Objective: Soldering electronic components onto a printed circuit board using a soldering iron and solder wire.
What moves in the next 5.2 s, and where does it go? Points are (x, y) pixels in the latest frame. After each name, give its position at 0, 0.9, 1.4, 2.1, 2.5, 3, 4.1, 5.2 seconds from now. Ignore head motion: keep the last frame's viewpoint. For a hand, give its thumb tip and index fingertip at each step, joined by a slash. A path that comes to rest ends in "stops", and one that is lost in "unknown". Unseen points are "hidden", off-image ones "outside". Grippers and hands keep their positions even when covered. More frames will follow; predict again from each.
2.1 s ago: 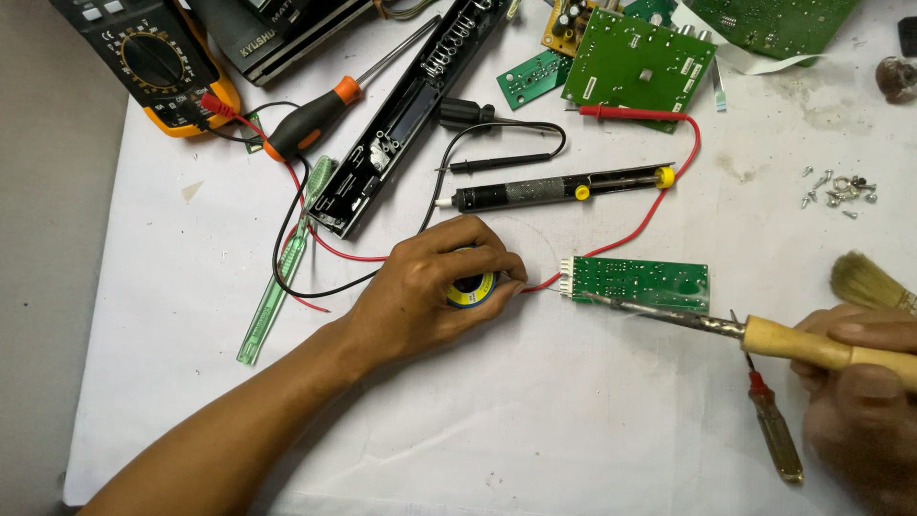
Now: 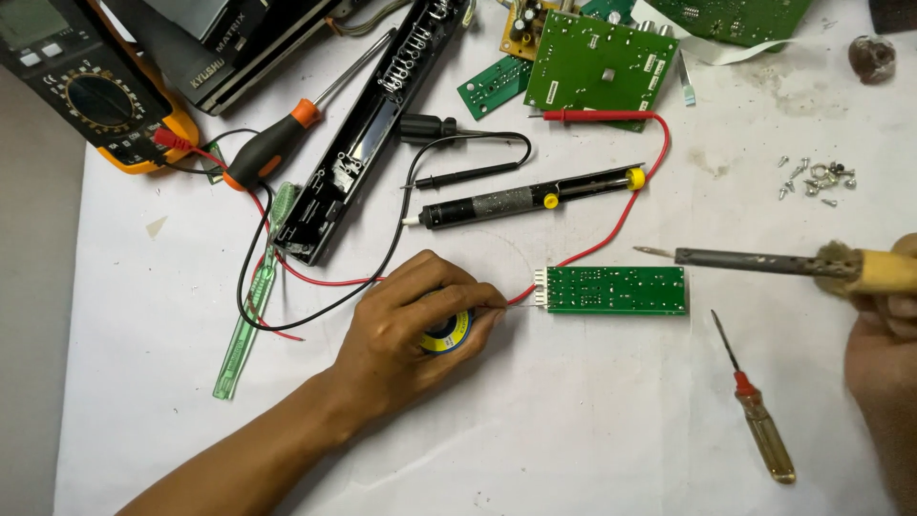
wooden-handled soldering iron: (857, 271) (834, 270) (916, 184) (714, 262) (678, 285) (865, 245) (797, 257) hidden
solder wire spool with yellow label: (444, 328) (473, 302) (531, 401) (510, 348) (517, 356) (490, 332) (489, 263) (485, 262)
left hand: (500, 309)/(502, 300) (532, 281)/(530, 275) (581, 392)/(580, 384) (557, 341)/(559, 331) (567, 351)/(567, 342) (550, 328)/(550, 318) (557, 246)/(550, 237) (539, 244)/(540, 243)
right hand: (902, 284)/(904, 302) (869, 270)/(882, 287) (896, 263)/outside (730, 374)/(700, 302) (701, 361)/(683, 324) outside (900, 256)/(868, 246) unknown

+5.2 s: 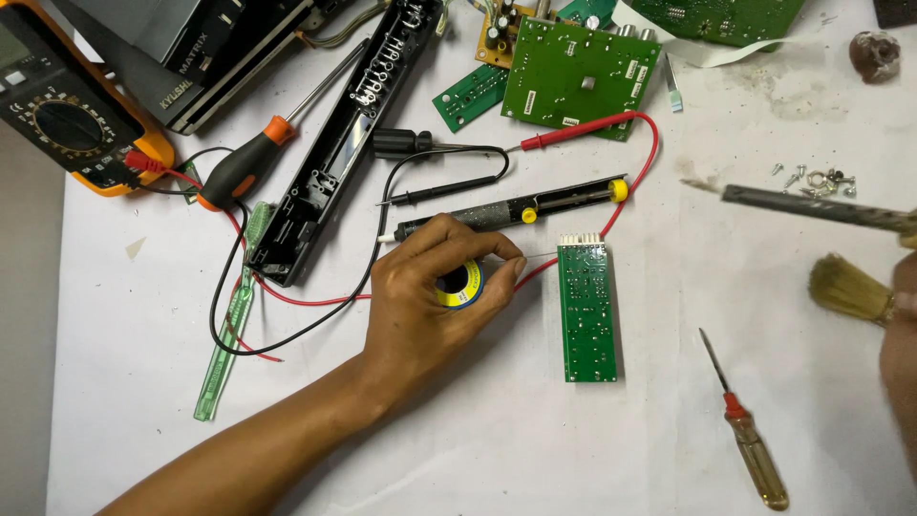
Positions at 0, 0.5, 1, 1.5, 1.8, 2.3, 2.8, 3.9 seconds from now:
wooden-handled soldering iron: hidden (738, 280) (735, 277) (729, 276) (729, 276) (730, 278) (729, 277) (803, 262)

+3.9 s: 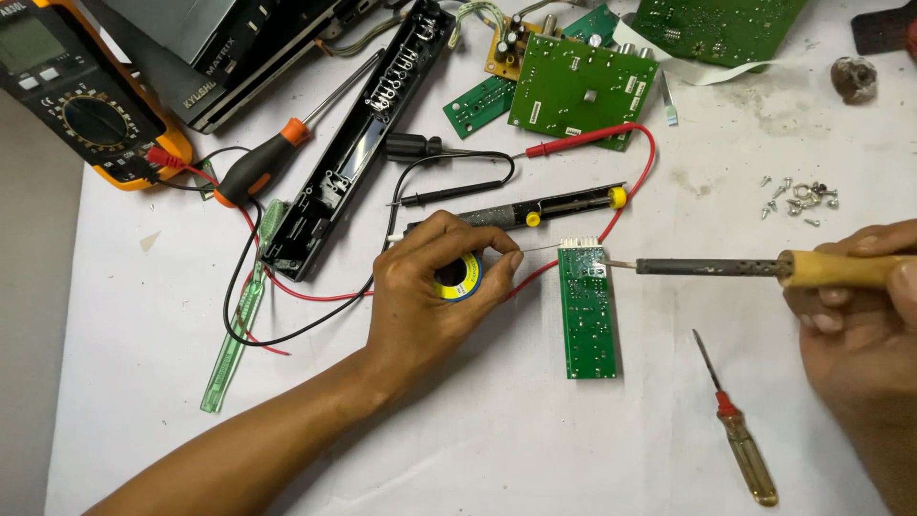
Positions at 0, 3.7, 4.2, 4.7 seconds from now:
wooden-handled soldering iron: (792, 268) hidden hidden outside

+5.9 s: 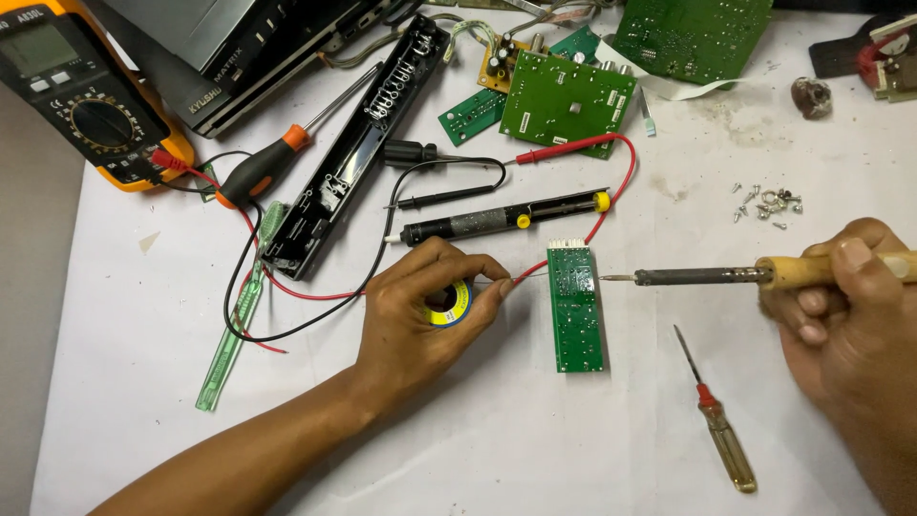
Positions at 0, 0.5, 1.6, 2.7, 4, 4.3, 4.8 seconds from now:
wooden-handled soldering iron: (771, 272) (737, 274) (725, 244) (713, 271) stops
solder wire spool with yellow label: (446, 301) (446, 299) (458, 280) stops
left hand: (508, 284)/(505, 279) (507, 285)/(505, 282) (512, 263)/(512, 263) (513, 266)/(510, 266) (512, 267)/(512, 264) (512, 266)/(512, 266) (514, 275)/(514, 272)
right hand: (842, 241)/(826, 275) (806, 244)/(808, 277) (791, 231)/(782, 240) (774, 243)/(776, 261) (770, 247)/(778, 265) stops

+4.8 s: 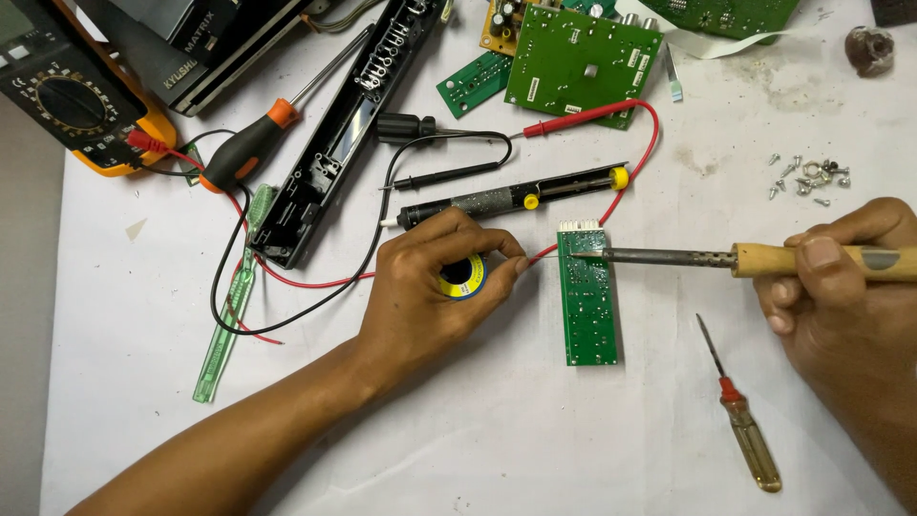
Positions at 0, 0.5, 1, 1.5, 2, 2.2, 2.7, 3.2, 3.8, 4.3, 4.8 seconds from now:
wooden-handled soldering iron: (739, 259) (740, 260) (736, 262) (737, 261) (740, 260) (738, 260) (764, 252) (752, 256) (747, 257) (747, 258) (757, 253)
solder wire spool with yellow label: (458, 274) (458, 274) (460, 275) (462, 273) (460, 272) (463, 276) (468, 275) stops
right hand: (817, 227)/(816, 250) (818, 232)/(820, 247) (814, 230)/(818, 250) (808, 231)/(819, 250) (812, 227)/(823, 249) (811, 226)/(819, 248) (847, 223)/(842, 237) (830, 227)/(832, 240) (829, 233)/(828, 243) (824, 230)/(820, 244) (834, 225)/(836, 241)

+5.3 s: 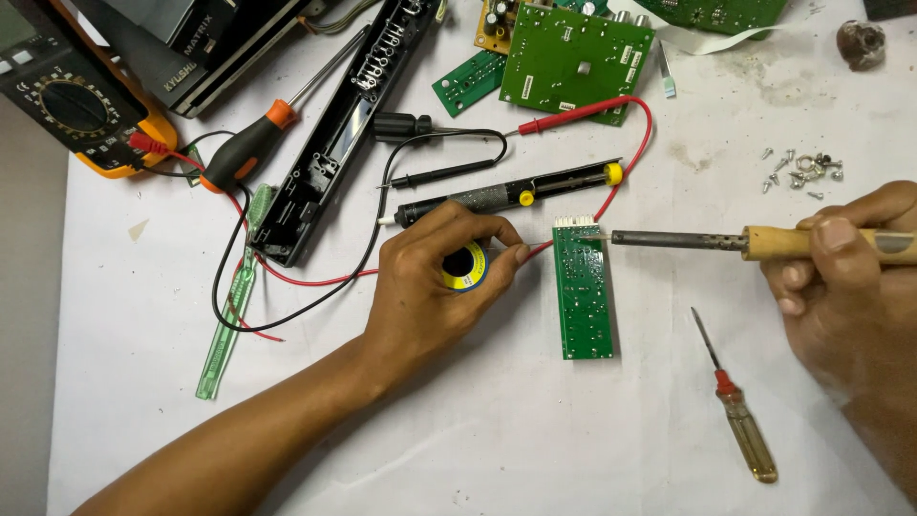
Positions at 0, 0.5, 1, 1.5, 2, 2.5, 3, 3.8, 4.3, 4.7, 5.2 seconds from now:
wooden-handled soldering iron: (749, 242) (742, 242) (739, 243) (739, 244) (740, 244) (760, 235) (791, 218) (767, 234) (763, 241) (762, 234) (766, 241)
solder wire spool with yellow label: (460, 265) (470, 263) (477, 265) (480, 265) (477, 265) (477, 265) (468, 270) stops
left hand: (528, 248)/(516, 246) (517, 245)/(520, 241) (524, 245)/(522, 244) (529, 247)/(526, 244) (526, 246)/(527, 242) (528, 247)/(519, 244) (520, 253)/(521, 242) (518, 251)/(513, 250) (527, 248)/(525, 241) (525, 250)/(533, 239) (523, 249)/(517, 249)
right hand: (830, 214)/(828, 233) (819, 217)/(817, 231) (815, 218)/(811, 233) (821, 218)/(815, 227) (814, 212)/(810, 228) (843, 213)/(830, 228) (892, 200)/(858, 214) (855, 217)/(832, 231) (854, 219)/(838, 233) (851, 213)/(843, 219) (857, 220)/(847, 230)

